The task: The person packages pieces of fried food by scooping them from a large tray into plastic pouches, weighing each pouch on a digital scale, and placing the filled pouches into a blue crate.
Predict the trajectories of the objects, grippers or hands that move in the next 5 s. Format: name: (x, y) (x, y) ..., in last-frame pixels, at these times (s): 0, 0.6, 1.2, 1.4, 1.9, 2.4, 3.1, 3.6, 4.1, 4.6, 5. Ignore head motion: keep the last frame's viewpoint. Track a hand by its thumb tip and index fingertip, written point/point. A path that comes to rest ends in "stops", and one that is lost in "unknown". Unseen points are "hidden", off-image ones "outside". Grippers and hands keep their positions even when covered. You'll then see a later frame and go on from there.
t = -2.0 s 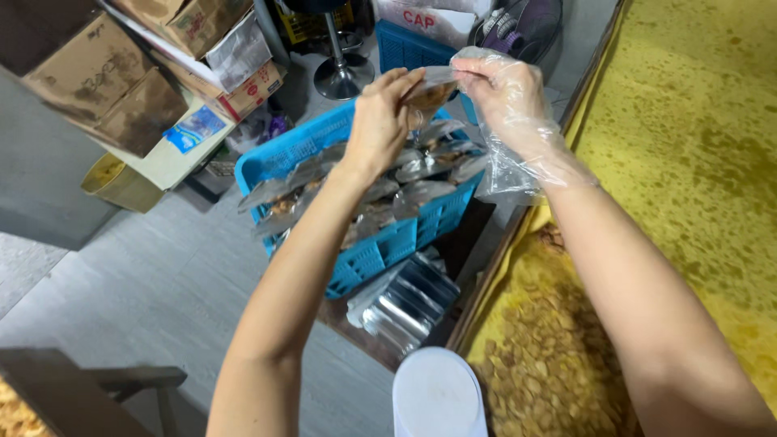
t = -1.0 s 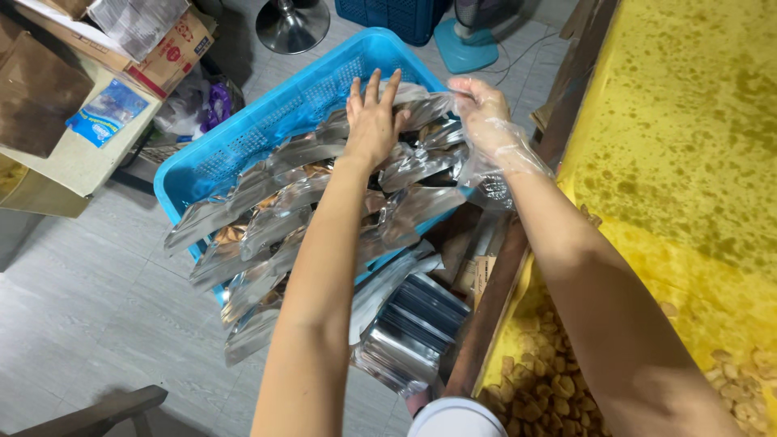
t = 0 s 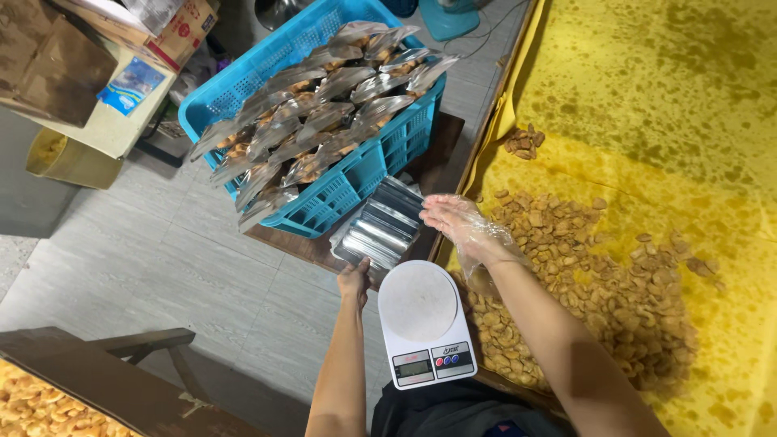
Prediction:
clear and silver pouch: (364, 251) (342, 232) (611, 262) (621, 262) (587, 263) (657, 284) (622, 306) (614, 304) (643, 305) (687, 323) (631, 280)
left hand: (369, 248)/(368, 254) (367, 261)/(370, 261) (597, 305)/(594, 299) (617, 323)/(624, 308) (596, 318)/(628, 292) (607, 313)/(612, 263) (528, 265)/(527, 259) (548, 263)/(542, 261) (551, 265)/(550, 271) (568, 267)/(557, 251) (585, 275)/(622, 258)
right hand: (437, 205)/(434, 200) (498, 238)/(492, 227) (623, 312)/(605, 320) (634, 311)/(622, 310) (644, 302)/(630, 297) (669, 307)/(674, 282) (709, 349)/(683, 323) (685, 341)/(663, 345) (742, 353)/(719, 341) (738, 349)/(693, 319) (667, 288)/(643, 254)

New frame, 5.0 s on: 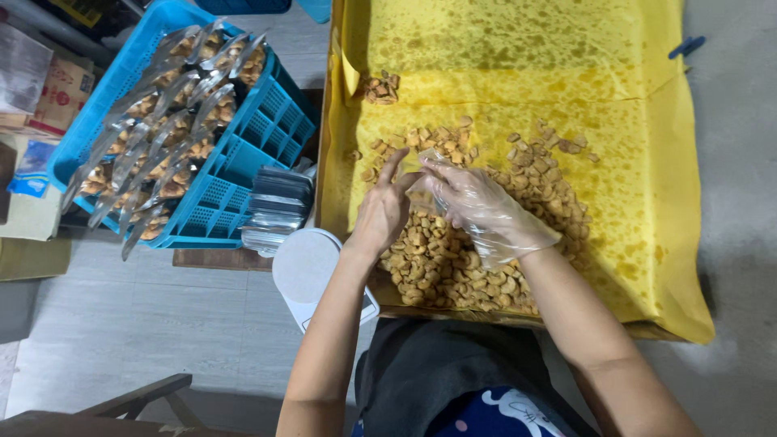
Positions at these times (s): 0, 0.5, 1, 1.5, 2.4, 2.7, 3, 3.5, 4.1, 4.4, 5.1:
clear and silver pouch: (425, 188) (372, 197) (391, 199) (432, 204) (483, 204) (474, 203) (462, 201) (451, 204) (488, 200) (488, 198) (489, 193)
handful of fried pieces: hidden hidden hidden (494, 220) (504, 188) hidden hidden hidden hidden hidden hidden
handful of fried pieces: hidden hidden hidden hidden hidden hidden hidden (485, 251) (526, 175) (510, 188) hidden
left hand: (394, 197)/(420, 172) (351, 218)/(370, 175) (372, 217)/(387, 177) (412, 222)/(430, 178) (492, 220)/(482, 176) (480, 213)/(467, 164) (450, 214)/(442, 168) (443, 218)/(431, 172) (509, 217)/(484, 167) (498, 215)/(485, 164) (486, 209)/(486, 164)
right hand: (436, 183)/(425, 162) (378, 277)/(384, 263) (448, 262)/(449, 230) (486, 212)/(489, 193) (519, 160)/(511, 138) (535, 192)/(547, 175) (483, 267)/(496, 243) (479, 270)/(487, 251) (555, 157)/(559, 125) (542, 156)/(529, 142) (558, 148)/(535, 147)

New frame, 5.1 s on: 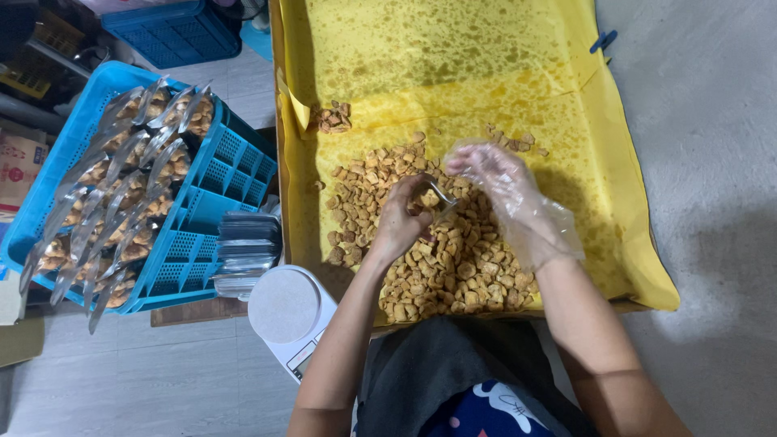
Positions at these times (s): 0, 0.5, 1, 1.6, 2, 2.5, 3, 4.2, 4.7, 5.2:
clear and silver pouch: (431, 202) (412, 221) (412, 220) (423, 215) (425, 223) (426, 205) (430, 201) (392, 200) (362, 216) (345, 231)
handful of fried pieces: hidden hidden (493, 246) (428, 202) hidden hidden hidden hidden hidden hidden
left hand: (431, 218)/(424, 174) (407, 238)/(405, 198) (402, 234)/(400, 191) (427, 228)/(418, 185) (414, 233)/(425, 204) (357, 201)/(356, 185) (368, 217)/(385, 221) (383, 204)/(384, 193) (350, 222)/(349, 194) (334, 241)/(332, 209)
right hand: (470, 153)/(455, 154) (536, 248)/(541, 248) (491, 263)/(497, 235) (434, 178)/(425, 168) (469, 167)/(459, 150) (455, 192)/(446, 191) (479, 183)/(472, 178) (394, 194)/(407, 188) (424, 223)/(427, 206) (421, 252)/(404, 222)

